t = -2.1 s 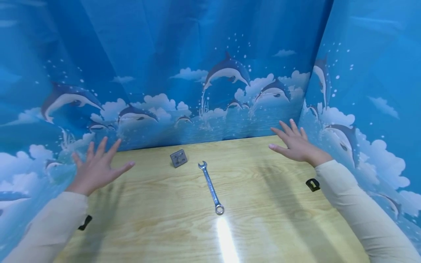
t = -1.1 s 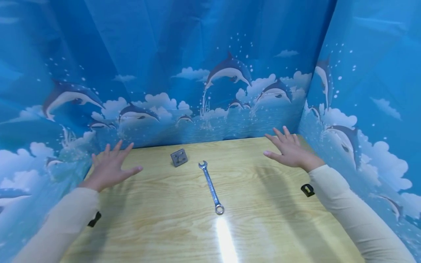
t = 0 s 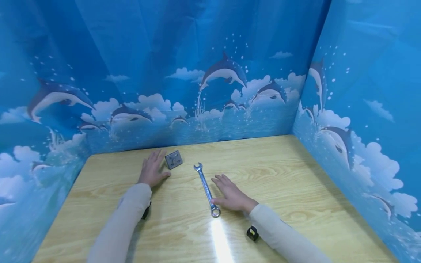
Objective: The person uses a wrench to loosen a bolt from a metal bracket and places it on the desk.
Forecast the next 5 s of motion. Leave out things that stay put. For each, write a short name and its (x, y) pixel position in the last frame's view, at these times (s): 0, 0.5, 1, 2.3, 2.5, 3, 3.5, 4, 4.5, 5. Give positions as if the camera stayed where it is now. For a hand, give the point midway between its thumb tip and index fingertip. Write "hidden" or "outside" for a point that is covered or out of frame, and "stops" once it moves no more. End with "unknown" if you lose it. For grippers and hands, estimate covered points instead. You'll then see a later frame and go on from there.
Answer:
silver combination wrench: (207, 189) (207, 189) (207, 189) (209, 186) (211, 186) (215, 181) (216, 181) (216, 180) (216, 180) (212, 183)
left hand: (167, 162) (170, 162) (171, 161) (169, 158) (169, 159) (166, 162) (165, 164) (168, 166) (169, 165) (174, 166)

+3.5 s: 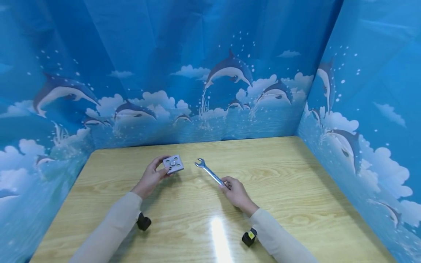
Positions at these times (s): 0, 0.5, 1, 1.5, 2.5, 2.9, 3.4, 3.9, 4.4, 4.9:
silver combination wrench: (218, 180) (218, 180) (218, 180) (214, 183) (207, 188) (206, 190) (206, 191) (210, 190) stops
square gray metal bracket with bolt: (173, 164) (174, 164) (175, 164) (179, 166) (181, 166) (183, 166) (184, 166) (186, 168) stops
left hand: (167, 162) (171, 164) (172, 163) (177, 165) (182, 166) stops
right hand: (219, 184) (220, 185) (218, 184) (215, 187) (206, 191) (204, 192) (204, 192) (208, 192) stops

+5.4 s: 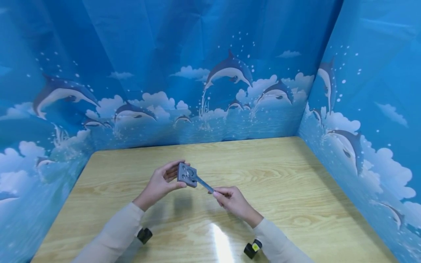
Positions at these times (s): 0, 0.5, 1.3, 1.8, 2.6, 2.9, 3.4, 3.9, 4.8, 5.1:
silver combination wrench: (213, 191) (215, 181) (224, 175) (220, 179) (210, 185) (208, 188) (209, 187) (213, 181) (213, 170) (219, 169)
square gray metal bracket with bolt: (187, 175) (191, 189) (191, 187) (184, 168) (184, 165) (184, 167) (186, 168) (188, 175) (195, 192) (193, 189)
left hand: (185, 171) (190, 183) (188, 182) (182, 166) (184, 165) (184, 166) (184, 167) (185, 173) (193, 189) (191, 187)
right hand: (211, 193) (212, 182) (223, 175) (220, 181) (209, 187) (207, 191) (207, 190) (212, 183) (212, 170) (218, 170)

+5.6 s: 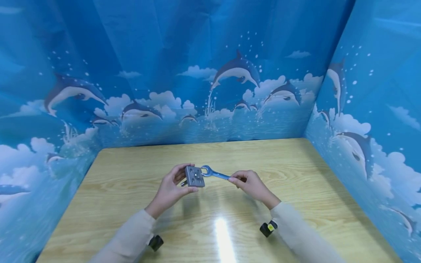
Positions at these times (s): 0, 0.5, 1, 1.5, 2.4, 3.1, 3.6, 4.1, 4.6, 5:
silver combination wrench: (230, 178) (219, 189) (215, 193) (216, 191) (221, 174) (229, 177) (226, 189) (216, 197) (211, 201) (211, 202)
square gray metal bracket with bolt: (195, 177) (194, 174) (193, 174) (194, 176) (200, 191) (196, 183) (192, 177) stops
left hand: (193, 177) (193, 174) (192, 175) (192, 177) (198, 190) (193, 183) (191, 177) stops
right hand: (228, 180) (219, 192) (213, 196) (213, 193) (219, 176) (227, 178) (224, 190) (213, 197) (207, 201) (206, 202)

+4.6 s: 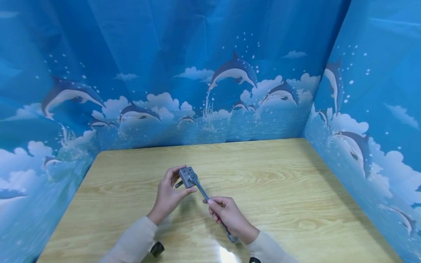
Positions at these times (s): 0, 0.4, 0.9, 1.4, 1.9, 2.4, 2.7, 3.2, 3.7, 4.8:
silver combination wrench: (209, 202) (209, 203) (214, 197) (220, 185) (221, 175) (221, 173) (222, 175) (232, 172) (224, 185) (214, 195)
square gray metal bracket with bolt: (188, 177) (189, 178) (189, 180) (195, 185) (202, 191) (207, 198) (206, 198) (196, 186) (192, 177) (191, 178)
left hand: (188, 178) (189, 178) (189, 180) (192, 185) (200, 190) (204, 197) (203, 197) (194, 185) (191, 176) (191, 177)
right hand: (205, 202) (205, 203) (210, 198) (219, 186) (219, 176) (219, 173) (220, 175) (230, 173) (222, 185) (212, 195)

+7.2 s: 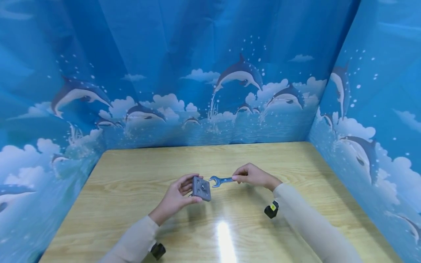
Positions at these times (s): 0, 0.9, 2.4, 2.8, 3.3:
silver combination wrench: (235, 179) (221, 195) (222, 186) (224, 181) (225, 179)
square gray metal bracket with bolt: (201, 188) (197, 182) (200, 183) (201, 188) (205, 199)
left hand: (200, 187) (196, 180) (197, 183) (199, 187) (203, 196)
right hand: (232, 179) (220, 196) (220, 187) (222, 181) (221, 182)

